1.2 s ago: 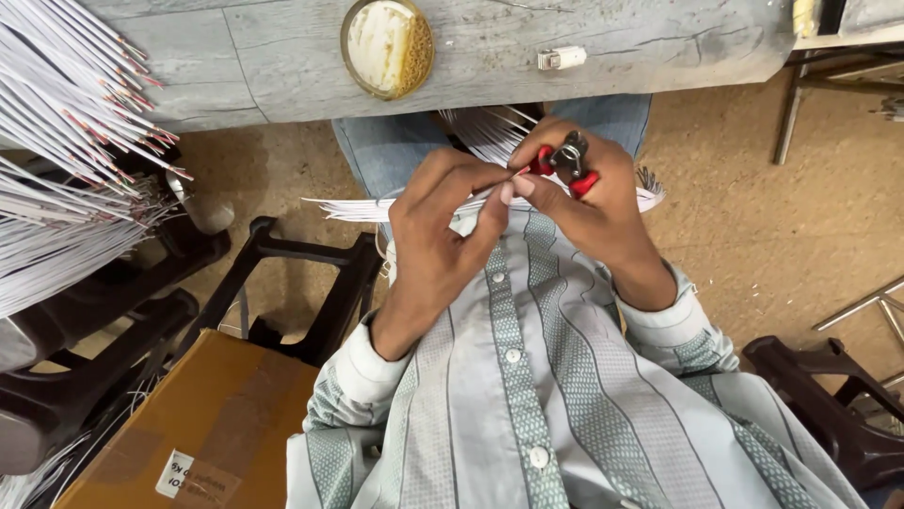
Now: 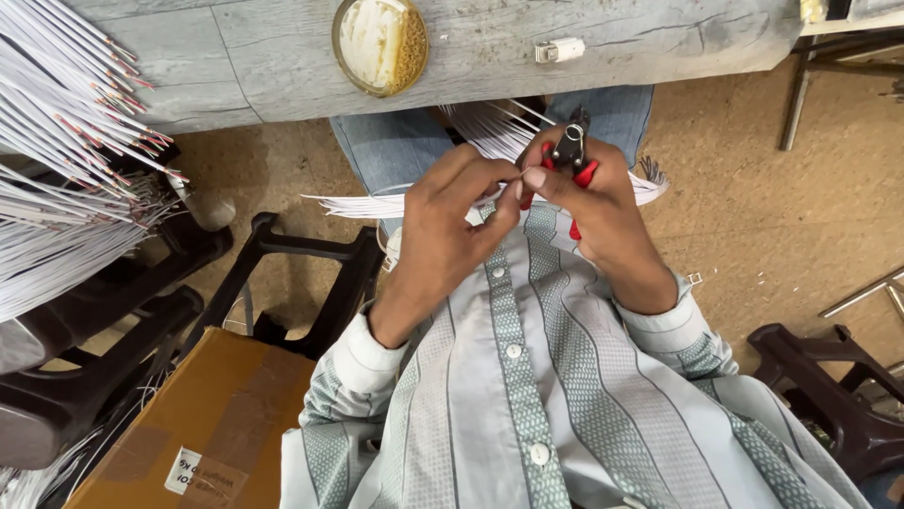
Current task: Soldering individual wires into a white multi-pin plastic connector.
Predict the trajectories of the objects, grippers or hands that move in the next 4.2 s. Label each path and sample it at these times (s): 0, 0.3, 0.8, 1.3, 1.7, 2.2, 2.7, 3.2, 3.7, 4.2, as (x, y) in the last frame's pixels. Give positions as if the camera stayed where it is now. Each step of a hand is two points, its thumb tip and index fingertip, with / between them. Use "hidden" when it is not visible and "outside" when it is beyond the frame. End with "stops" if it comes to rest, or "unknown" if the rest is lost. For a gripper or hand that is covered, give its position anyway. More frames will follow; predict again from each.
red-handled wire cutters: (569, 156) (563, 158) (574, 163) (582, 159) (564, 166) (522, 196) (524, 190) (527, 189) stops
single thin white cable: (487, 198) (478, 212) (475, 207) (486, 208) (467, 208) (466, 199) stops
left hand: (514, 189)/(508, 179) (506, 191)/(502, 185) (497, 186)/(499, 182) (518, 191)/(515, 176) (496, 192)/(496, 184) (493, 175)/(487, 172) (499, 183)/(498, 165) stops
right hand: (529, 176)/(529, 176) (514, 187)/(514, 178) (516, 182)/(517, 173) (531, 177)/(535, 177) (527, 179)/(512, 155) (511, 204)/(504, 166) (509, 193)/(515, 168) (512, 195)/(515, 173) (507, 191)/(516, 174) (512, 187)/(520, 178)

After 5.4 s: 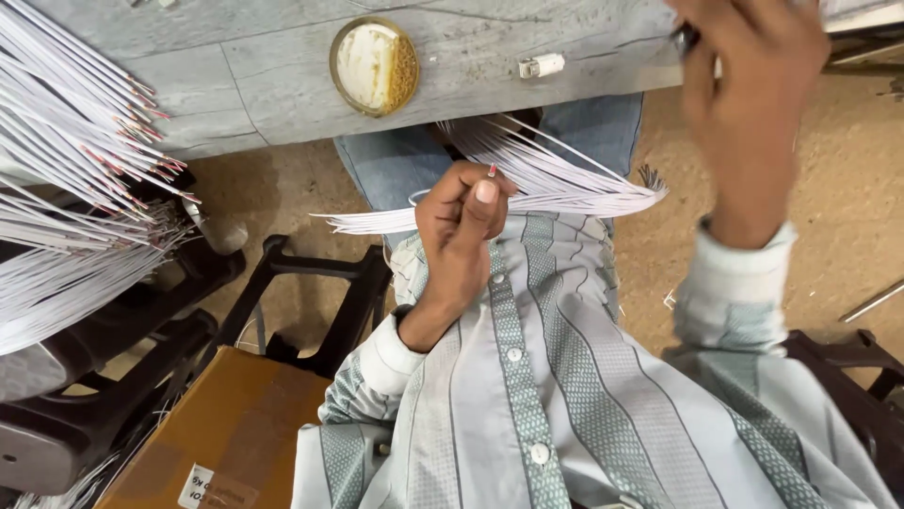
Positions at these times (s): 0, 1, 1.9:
red-handled wire cutters: (686, 37) outside outside
single thin white cable: (487, 181) (482, 208) (483, 205)
left hand: (482, 186)/(502, 193) (508, 211)/(480, 151) (495, 210)/(481, 163)
right hand: (710, 29)/(683, 8) (518, 216)/(525, 201) (520, 216)/(523, 205)

